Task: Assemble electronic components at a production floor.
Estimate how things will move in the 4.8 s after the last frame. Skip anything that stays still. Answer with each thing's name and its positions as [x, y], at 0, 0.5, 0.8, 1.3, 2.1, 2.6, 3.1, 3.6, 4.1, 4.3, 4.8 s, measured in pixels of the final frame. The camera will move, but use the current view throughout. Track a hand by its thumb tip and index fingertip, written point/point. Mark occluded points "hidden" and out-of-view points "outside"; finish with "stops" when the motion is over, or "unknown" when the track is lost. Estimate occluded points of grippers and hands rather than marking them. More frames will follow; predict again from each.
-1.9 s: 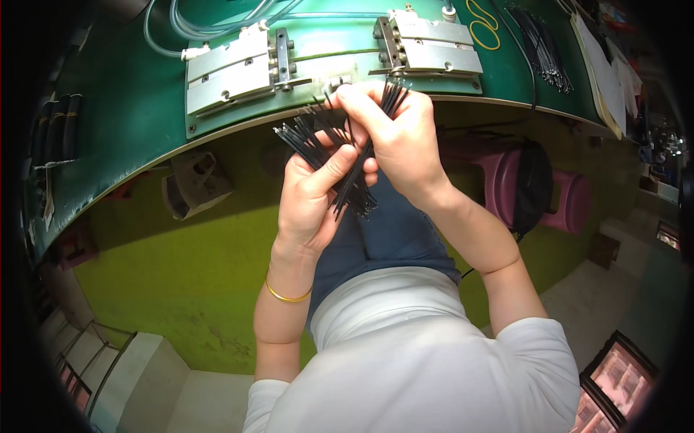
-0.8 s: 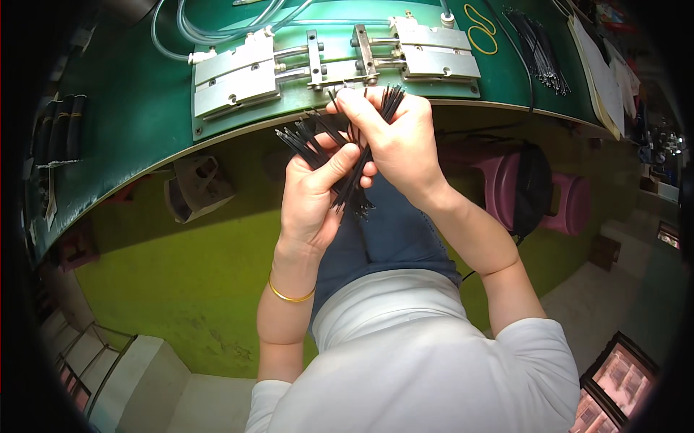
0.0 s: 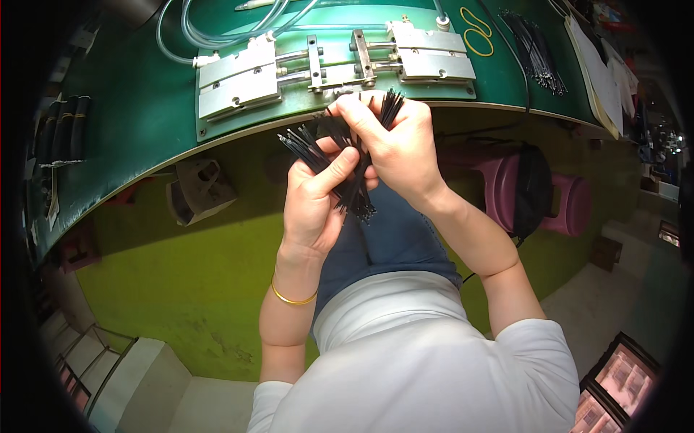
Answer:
left hand: [347, 150]/[356, 143] [352, 146]/[360, 139] [349, 145]/[354, 139] [350, 144]/[353, 138] [350, 138]/[357, 136] [352, 136]/[358, 135] [349, 140]/[356, 138] [355, 141]/[357, 139] stops

